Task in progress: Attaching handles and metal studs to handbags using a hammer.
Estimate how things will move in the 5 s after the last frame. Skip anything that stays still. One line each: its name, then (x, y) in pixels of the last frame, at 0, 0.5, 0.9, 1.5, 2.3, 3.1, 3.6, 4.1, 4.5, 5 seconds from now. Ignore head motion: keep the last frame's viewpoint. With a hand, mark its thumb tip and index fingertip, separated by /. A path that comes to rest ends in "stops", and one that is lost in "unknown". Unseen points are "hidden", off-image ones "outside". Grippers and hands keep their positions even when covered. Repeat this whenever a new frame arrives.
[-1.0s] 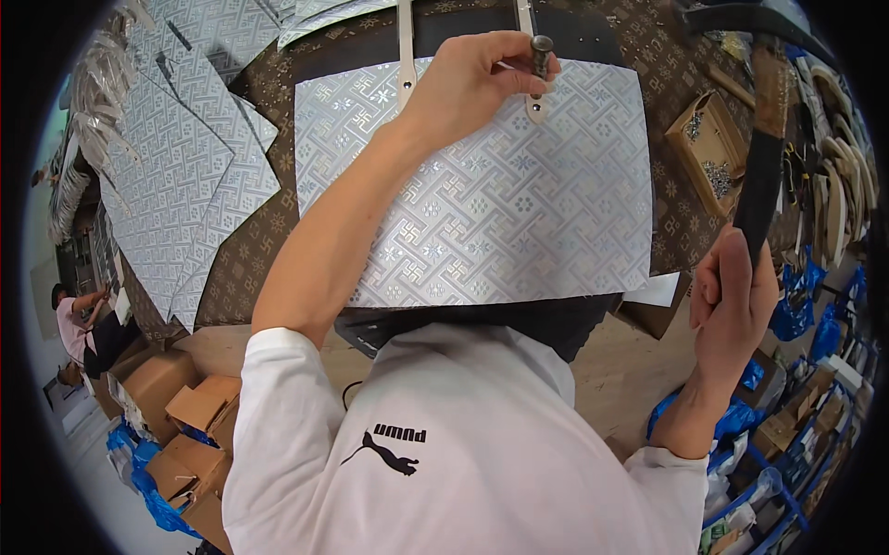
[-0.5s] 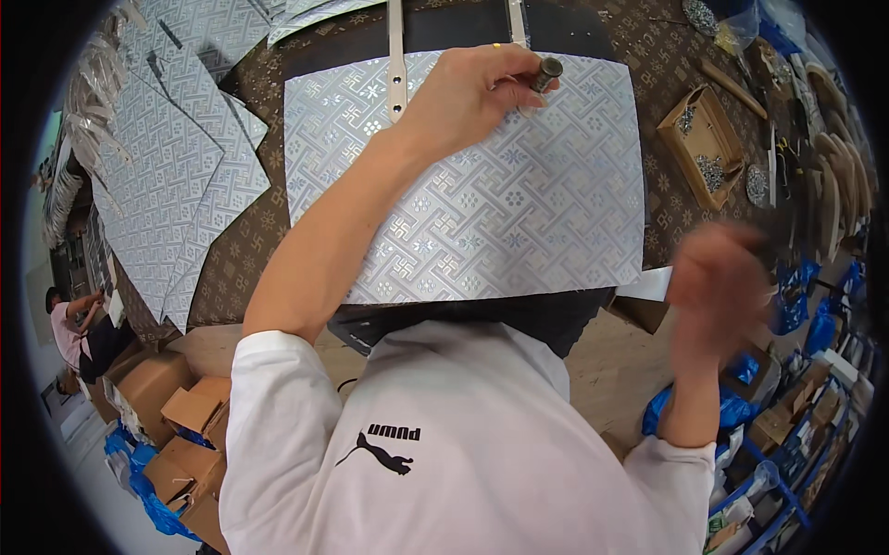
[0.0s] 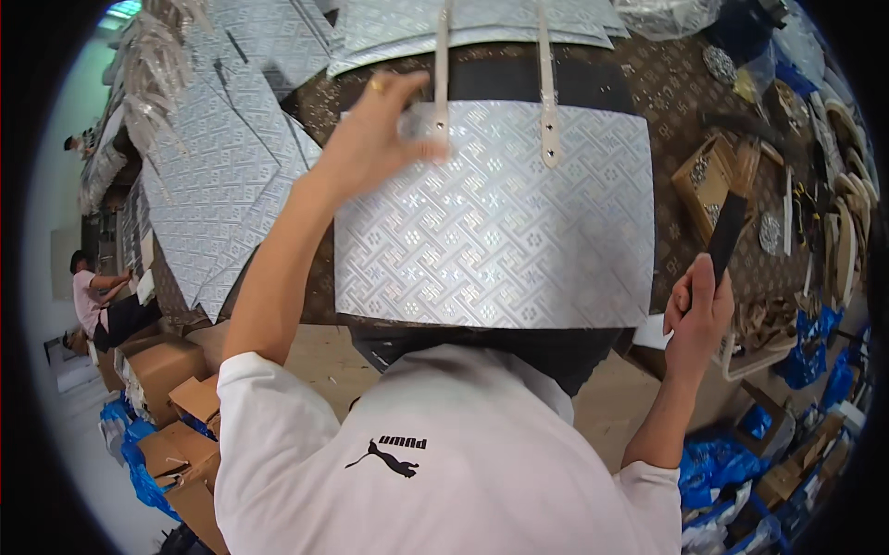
claw hammer with black-wrapped handle: (733, 205) (722, 222) (731, 221) (736, 219) (740, 230) (568, 173) (585, 167) (817, 310) (687, 219) (713, 215)
metal stud-setting punch: (418, 92) (246, 112) (175, 137) (130, 182) (454, 90) (424, 134) (418, 138) (435, 164) (460, 128) (534, 105)
silver patterned handbag panel with handle: (495, 211) (470, 13) outside stops
silver patterned handbag panel with handle: (219, 150) (219, 150) (219, 150) (180, 190) (495, 224) (499, 235) stops
left hand: (435, 129)/(422, 77) outside (198, 142)/(175, 125) (154, 176)/(137, 163) (475, 105)/(457, 87) (431, 159)/(432, 142) (425, 163)/(428, 146) (437, 189)/(439, 173) (469, 154)/(471, 138) (532, 128)/(538, 114)
right hand: (708, 254)/(692, 279) (700, 246)/(685, 259) (710, 238)/(694, 256) (717, 228)/(703, 233) (722, 259)/(707, 274) (578, 250)/(581, 268) (572, 257)/(581, 281) (692, 307)/(668, 320) (648, 281)/(639, 306) (696, 280)/(680, 304)

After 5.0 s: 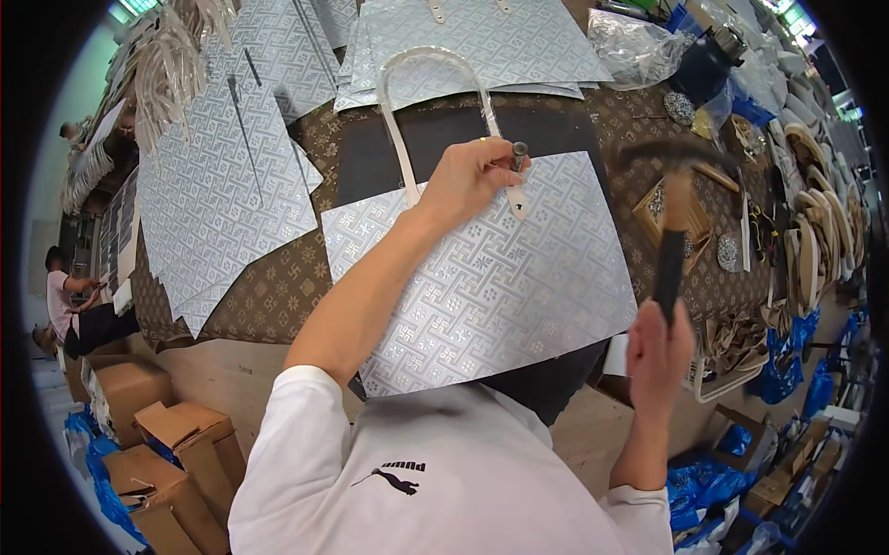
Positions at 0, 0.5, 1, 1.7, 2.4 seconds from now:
claw hammer with black-wrapped handle: (672, 243) (676, 241) (814, 384) (681, 245) (679, 229)
metal stud-setting punch: (518, 155) (511, 158) (530, 182) (414, 204) (191, 120)
silver patterned handbag panel with handle: (482, 273) (482, 273) (482, 273) (478, 271) (457, 34)
left hand: (515, 176)/(521, 164) (517, 187)/(522, 174) (519, 204)/(531, 191) (424, 234)/(402, 190) (199, 129)/(192, 119)
right hand: (660, 298)/(647, 321) (647, 299)/(639, 318) (713, 343)/(690, 356) (664, 273)/(655, 292) (669, 239)/(648, 263)

